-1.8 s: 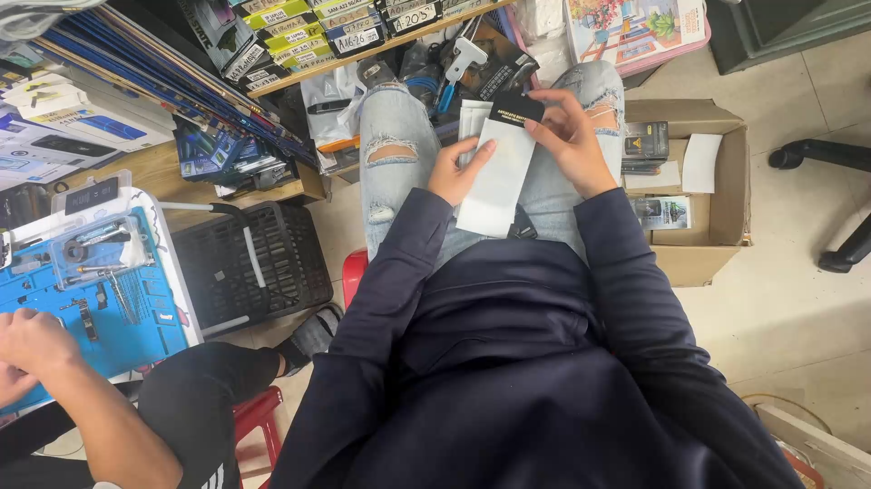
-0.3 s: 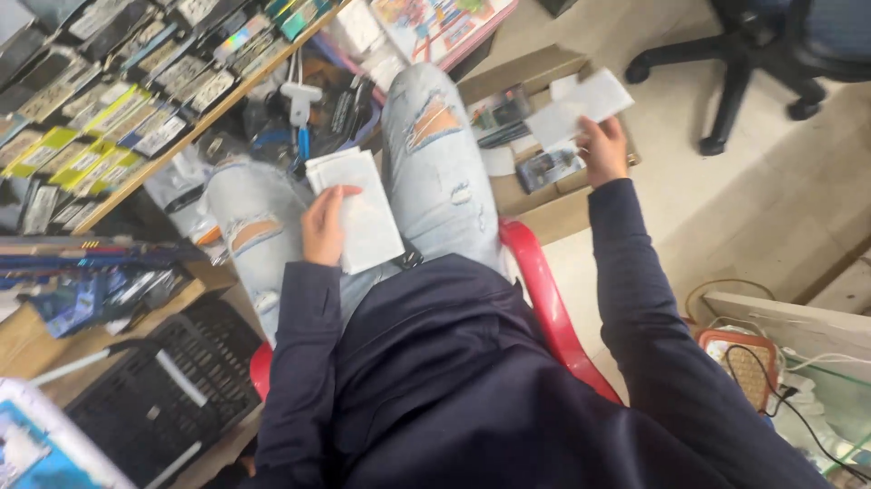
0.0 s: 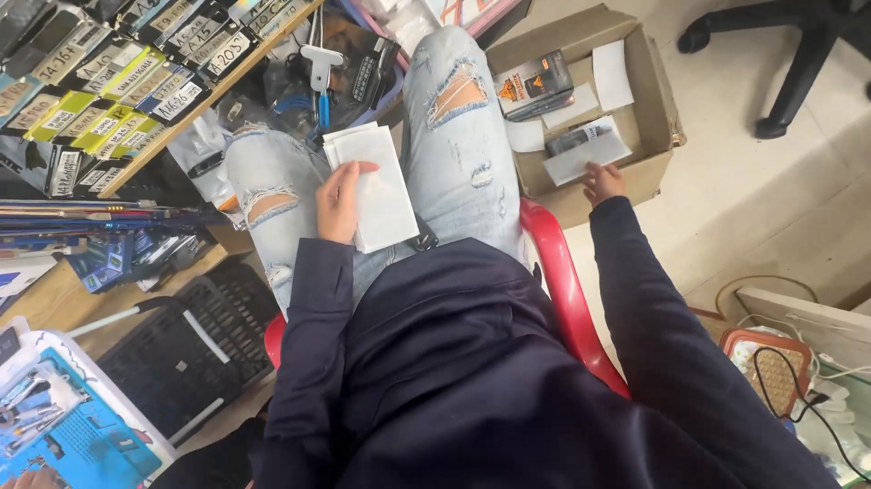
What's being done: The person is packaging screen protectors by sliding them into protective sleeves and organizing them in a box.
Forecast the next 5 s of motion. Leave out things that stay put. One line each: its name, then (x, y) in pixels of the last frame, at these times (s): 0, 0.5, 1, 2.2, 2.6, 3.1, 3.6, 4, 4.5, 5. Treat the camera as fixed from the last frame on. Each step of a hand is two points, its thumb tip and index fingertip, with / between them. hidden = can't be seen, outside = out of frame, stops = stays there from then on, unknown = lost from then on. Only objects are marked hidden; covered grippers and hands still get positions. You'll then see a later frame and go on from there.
stack of white sleeves: (373, 187) (374, 189) (380, 186) (318, 172) (327, 167) (336, 174) (345, 171) (378, 234) (372, 240) (384, 236)
white protective sleeve: hidden hidden (380, 186) (366, 188) (369, 194) (377, 193) (384, 200) (375, 193) (373, 206) (383, 208)
black and gold screen protector: hidden hidden hidden hidden hidden hidden (396, 104) (414, 83) (387, 122) (381, 134)
left hand: (356, 162)/(377, 168) (358, 164)/(377, 168) (360, 174)/(371, 157) (365, 183)/(356, 163) (370, 193)/(355, 169) (379, 200)/(371, 175) (375, 202)/(385, 187) (360, 185)/(374, 176) (357, 186)/(378, 179) (369, 190)/(384, 186)
right hand: (586, 164)/(592, 161) (589, 164)/(598, 166) (549, 50)/(545, 42) (366, 135)/(363, 122) (364, 121)/(363, 133) (375, 115)/(371, 119) (412, 79)/(415, 82) (452, 56)/(439, 59) (410, 82)/(401, 95) (391, 98)/(385, 94)

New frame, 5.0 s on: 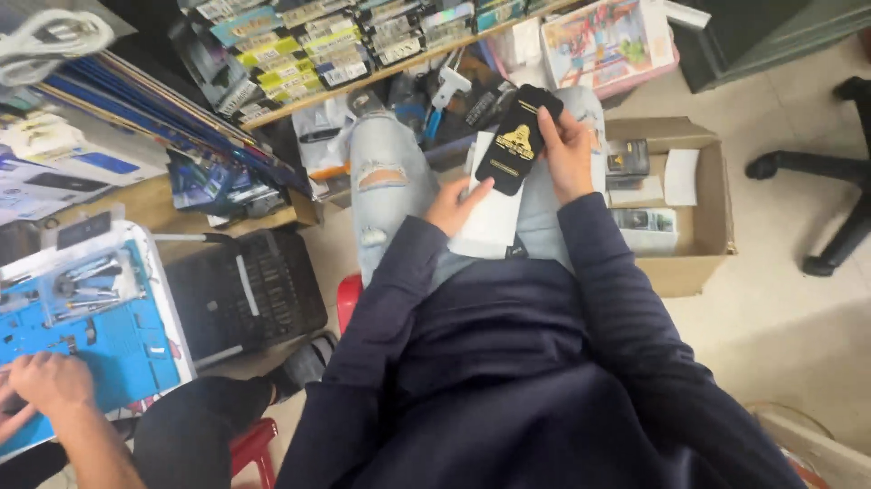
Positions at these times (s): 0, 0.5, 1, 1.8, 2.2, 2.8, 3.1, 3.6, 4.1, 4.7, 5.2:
stack of white sleeves: (482, 228) (476, 229) (468, 207) (467, 214) (471, 224) (468, 210) (469, 210) (471, 225) (472, 209) (473, 215) (471, 224)
white protective sleeve: (491, 204) (487, 204) (475, 194) (476, 193) (483, 200) (470, 189) (475, 192) (481, 201) (476, 189) (480, 195) (481, 208)
black and gold screen protector: (517, 140) (511, 137) (486, 120) (495, 122) (506, 131) (479, 115) (487, 116) (507, 135) (489, 117) (501, 123) (509, 139)
left hand: (490, 182)/(495, 187) (486, 181)/(492, 184) (478, 166)/(482, 168) (480, 167)/(483, 166) (480, 175)/(488, 175) (466, 159)/(473, 163) (472, 162)/(477, 165) (479, 175)/(489, 180) (473, 162)/(477, 160) (481, 168)/(482, 167) (483, 177)/(486, 190)
right hand: (542, 112)/(533, 110) (536, 115)/(542, 84) (494, 145)/(479, 121) (514, 130)/(496, 140) (534, 118)/(540, 82) (482, 173)/(466, 150) (493, 159)/(476, 158) (541, 114)/(542, 77) (481, 153)/(475, 115) (513, 126)/(490, 123) (520, 123)/(531, 81)

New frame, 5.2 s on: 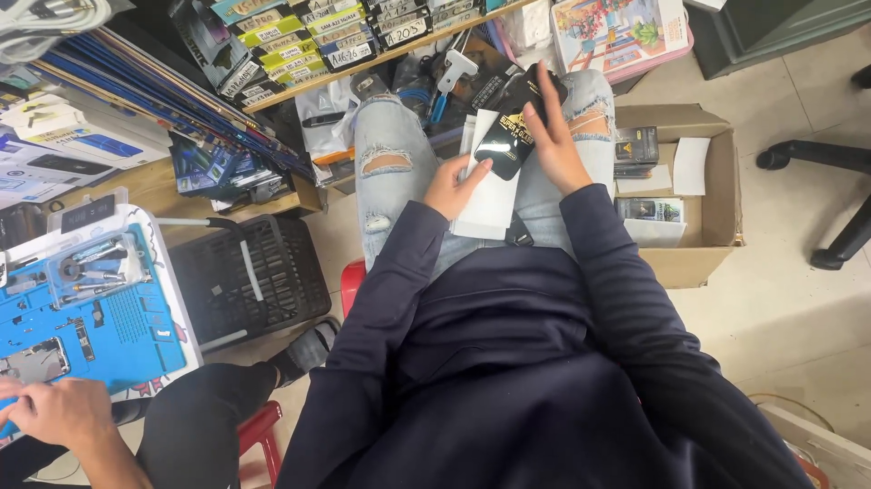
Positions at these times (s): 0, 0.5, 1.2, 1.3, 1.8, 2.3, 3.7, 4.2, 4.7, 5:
white protective sleeve: (487, 194) (483, 182) (489, 192) (488, 191) (477, 172) (483, 175) (477, 171) (488, 185) stops
black and gold screen protector: (517, 124) (504, 106) (517, 118) (517, 116) (486, 92) (500, 96) (481, 87) (516, 109) (507, 102) (505, 99)
left hand: (489, 162)/(492, 176) (483, 152)/(490, 157) (496, 159)/(498, 161) (486, 157)/(496, 160) (467, 139)/(474, 146) (478, 142)/(482, 155) (463, 139)/(469, 143) (483, 152)/(493, 154) (476, 149)/(485, 145) (480, 146)/(486, 157)
right hand: (529, 107)/(541, 63) (487, 154)/(468, 131) (559, 88)/(553, 58) (553, 93)/(557, 56) (492, 152)/(471, 128) (530, 116)/(499, 128) (493, 145)/(472, 144) (545, 93)/(527, 71) (497, 143)/(490, 100) (485, 156)/(466, 136)

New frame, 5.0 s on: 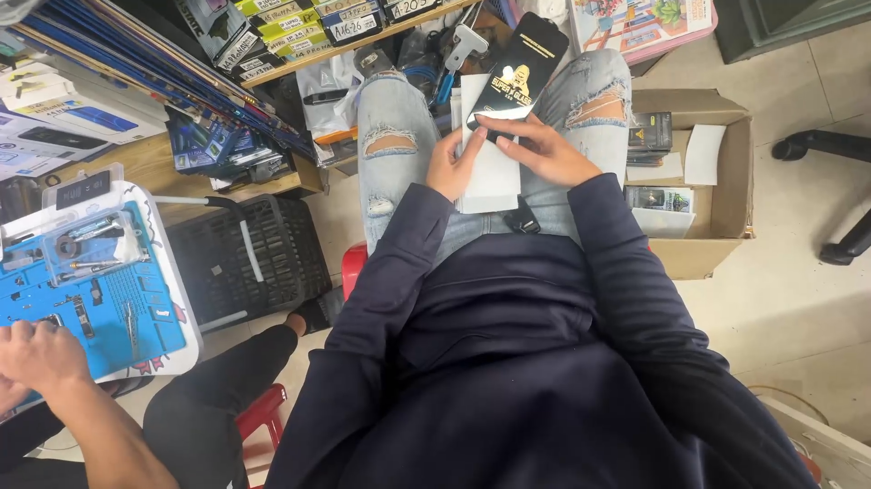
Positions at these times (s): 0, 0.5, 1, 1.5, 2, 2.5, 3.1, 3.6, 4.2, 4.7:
stack of white sleeves: (485, 187) (489, 198) (487, 191) (491, 191) (490, 190) (490, 190) (490, 195) (487, 186) (489, 148) (487, 149)
black and gold screen protector: (517, 79) (541, 102) (524, 89) (533, 94) (525, 86) (528, 88) (537, 92) (529, 108) (576, 61) (564, 68)
left hand: (489, 129)/(495, 140) (508, 142)/(510, 145) (495, 134)/(499, 141) (494, 139)/(503, 141) (493, 129)/(494, 140) (492, 135)/(498, 137) (500, 140)/(506, 139) (478, 126)/(485, 125) (500, 144)/(508, 149) (498, 142)/(499, 161)
right hand: (495, 140)/(475, 118) (565, 76)/(548, 55) (503, 127)/(493, 88) (545, 91)/(532, 60) (517, 110)/(514, 71) (566, 75)/(576, 31) (546, 93)/(546, 72) (537, 108)/(532, 83) (585, 71)/(595, 46) (566, 79)/(579, 50)

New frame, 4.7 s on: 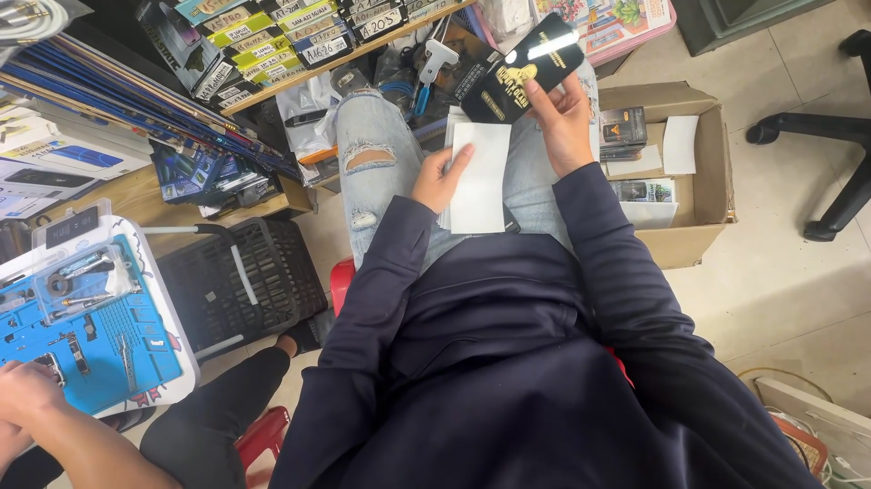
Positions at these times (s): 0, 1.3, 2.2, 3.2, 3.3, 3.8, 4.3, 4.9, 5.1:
stack of white sleeves: (460, 156) (455, 130) (467, 205) (466, 166) (467, 166) (464, 168) (467, 168) (463, 162) (455, 153)
white protective sleeve: (479, 178) (479, 181) (481, 146) (648, 55) (692, 68) (647, 214) (640, 196) (631, 209) (631, 209)
black and gold screen protector: (525, 73) (500, 107) hidden hidden hidden hidden hidden hidden hidden
left hand: (469, 149)/(474, 167) (472, 150)/(481, 143) (472, 150)/(478, 143) (461, 142)/(478, 149) (461, 144)/(478, 151) (461, 144)/(478, 149) (464, 145)/(479, 147) (464, 146)/(475, 140) (463, 148)/(473, 141)
right hand: (528, 84)/(537, 56) (514, 100)/(523, 56) (505, 105)/(501, 90) (653, 53)/(658, 41) (697, 72)/(701, 67) (651, 217)/(657, 222) (661, 203)/(663, 206) (586, 49)/(580, 46) (490, 100)/(490, 94)

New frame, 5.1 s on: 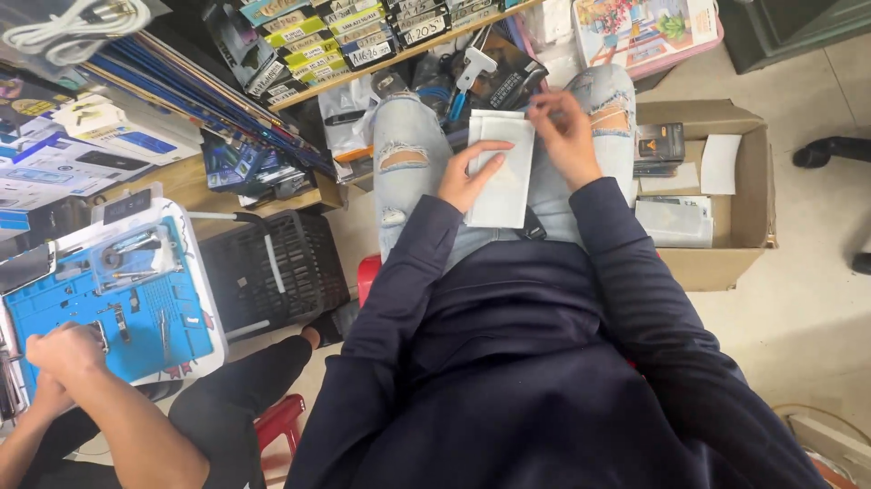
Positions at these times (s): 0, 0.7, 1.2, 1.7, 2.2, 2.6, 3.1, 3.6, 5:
stack of white sleeves: (493, 160) (491, 205) (492, 213) (492, 216) (493, 212) (492, 208) (492, 213) (492, 215) (491, 196)
white protective sleeve: (499, 171) (508, 151) (514, 158) (519, 155) (518, 156) (499, 144) (497, 154) (498, 172) (484, 163)
black and gold screen protector: hidden hidden hidden (545, 93) (596, 81) (563, 107) (538, 118) (526, 121) (492, 103)
left hand: (501, 156)/(512, 149) (515, 163)/(508, 145) (523, 171)/(519, 160) (512, 168)/(517, 155) (507, 165)/(511, 156) (493, 150)/(500, 149) (486, 152)/(490, 152) (495, 152)/(508, 153) (480, 135)/(486, 147)
right hand: (531, 110)/(531, 104) (545, 105)/(547, 99) (541, 110)/(534, 119) (555, 98)/(560, 104) (644, 67)/(633, 58) (600, 80)/(597, 76) (569, 87)/(565, 107) (550, 100)/(572, 59) (504, 137)/(481, 142)

